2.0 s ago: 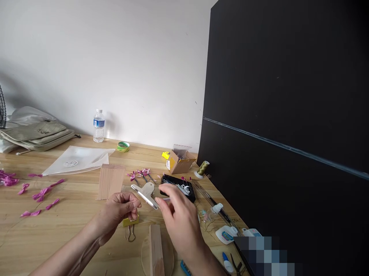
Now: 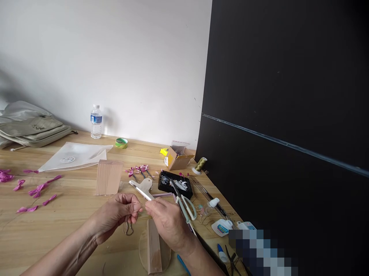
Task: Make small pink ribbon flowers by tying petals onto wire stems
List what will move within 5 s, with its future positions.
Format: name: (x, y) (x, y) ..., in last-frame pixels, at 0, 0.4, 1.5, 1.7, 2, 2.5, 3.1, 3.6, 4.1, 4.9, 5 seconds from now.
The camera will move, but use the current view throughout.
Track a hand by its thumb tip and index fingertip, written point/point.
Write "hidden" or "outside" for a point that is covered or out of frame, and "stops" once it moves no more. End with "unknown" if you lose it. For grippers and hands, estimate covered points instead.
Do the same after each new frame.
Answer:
left hand: (146, 207)/(139, 213) (144, 207)/(139, 215) (146, 210)/(139, 216) (144, 207)/(138, 217) (142, 197)/(135, 206) (144, 206)/(138, 211) (141, 200)/(134, 210) (144, 205)/(137, 210) (141, 204)/(143, 213) (144, 202)/(136, 210) (143, 201)/(135, 208)
right hand: (150, 205)/(144, 215) (151, 199)/(150, 208) (152, 207)/(148, 218) (150, 202)/(151, 211) (163, 201)/(156, 201) (150, 206)/(142, 211) (158, 197)/(154, 202) (153, 208)/(142, 206) (150, 204)/(150, 211) (153, 201)/(149, 211) (159, 198)/(154, 206)

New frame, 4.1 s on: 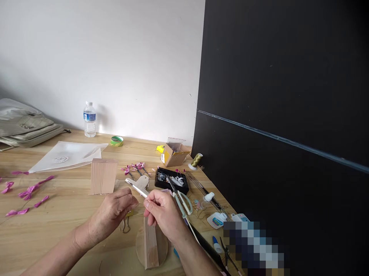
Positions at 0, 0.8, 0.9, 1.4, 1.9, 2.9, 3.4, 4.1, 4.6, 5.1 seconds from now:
left hand: (137, 202)/(139, 211) (139, 200)/(132, 208) (138, 198)/(130, 206) (138, 201)/(131, 208) (138, 203)/(138, 211) (138, 203)/(137, 215) (138, 198)/(130, 206) (142, 202)/(132, 211) (137, 202)/(136, 214) (140, 205)/(130, 213)
right hand: (145, 201)/(146, 209) (149, 198)/(145, 208) (154, 195)/(150, 203) (142, 206)/(134, 203) (148, 200)/(145, 210) (145, 205)/(144, 212) (153, 205)/(143, 206) (148, 206)/(140, 208) (147, 199)/(147, 207) (147, 209)/(138, 208)

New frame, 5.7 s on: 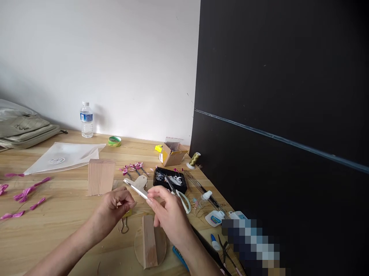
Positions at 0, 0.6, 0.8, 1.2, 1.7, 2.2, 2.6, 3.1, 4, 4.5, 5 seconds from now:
pink ribbon flower on wire stem: (135, 203) (137, 206) (139, 208) (138, 205) (137, 206) (130, 211) (122, 222) (143, 210) (125, 219) (140, 207) (140, 213)
left hand: (133, 202)/(129, 213) (137, 205)/(130, 213) (134, 204)/(131, 216) (132, 203)/(137, 211) (140, 205)/(137, 214) (138, 204)/(131, 212) (140, 208)/(131, 217) (137, 205)/(142, 216) (141, 209)/(132, 216) (137, 205)/(134, 218) (142, 211)/(134, 220)
right hand: (150, 199)/(147, 199) (148, 204)/(141, 214) (146, 205)/(146, 214) (144, 203)/(146, 210) (142, 203)/(141, 213) (150, 208)/(143, 203) (147, 213)/(136, 208) (145, 211)/(147, 216) (148, 208)/(141, 214) (153, 201)/(150, 206) (148, 209)/(145, 221)

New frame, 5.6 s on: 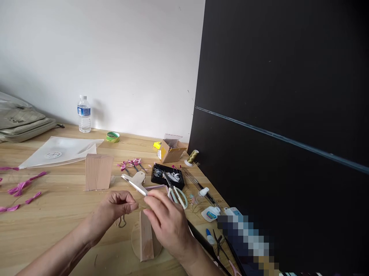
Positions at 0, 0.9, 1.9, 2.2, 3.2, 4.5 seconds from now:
left hand: (138, 203)/(131, 213) (135, 203)/(135, 216) (136, 207)/(135, 222) (139, 204)/(132, 215) stops
right hand: (149, 206)/(143, 201) (146, 204)/(148, 211) (143, 211)/(145, 218) (154, 201)/(152, 201) (152, 207)/(148, 202) (158, 204)/(154, 203)

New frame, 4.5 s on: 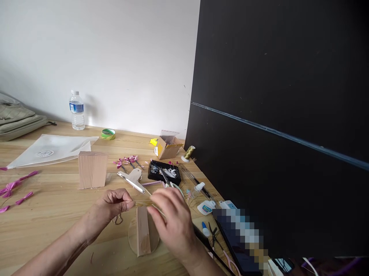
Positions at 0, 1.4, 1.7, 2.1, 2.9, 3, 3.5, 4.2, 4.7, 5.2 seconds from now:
pink ribbon flower on wire stem: (136, 204) (135, 184) (134, 186) (133, 187) (132, 185) (132, 185) (130, 184) stops
left hand: (136, 200)/(128, 212) (136, 190)/(136, 185) (134, 190)/(135, 189) (134, 191)/(134, 194) (131, 188)/(131, 190) (131, 187)/(130, 191) (133, 185)/(130, 197) (130, 185)/(128, 196) (129, 184)/(128, 193) (129, 186)/(127, 199)
right hand: (153, 200)/(150, 199) (136, 209)/(134, 216) (137, 211)/(132, 220) (131, 211)/(126, 219) (123, 192)/(127, 188) (123, 193)/(127, 188) (131, 180)/(131, 188) (131, 180)/(131, 188) (130, 178)/(129, 188) (128, 184)/(130, 190)

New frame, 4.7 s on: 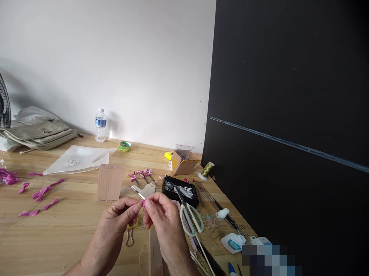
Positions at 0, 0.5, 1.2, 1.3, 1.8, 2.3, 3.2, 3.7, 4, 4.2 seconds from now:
left hand: (144, 203)/(142, 212) (144, 205)/(141, 219) (143, 202)/(140, 212) (142, 202)/(139, 212) (137, 201)/(134, 208) (143, 208)/(142, 216) (147, 211)/(147, 216) (148, 211)/(147, 221) (140, 204)/(138, 209) (139, 204)/(136, 207)
right hand: (145, 197)/(144, 206) (143, 202)/(145, 209) (150, 208)/(148, 203) unknown

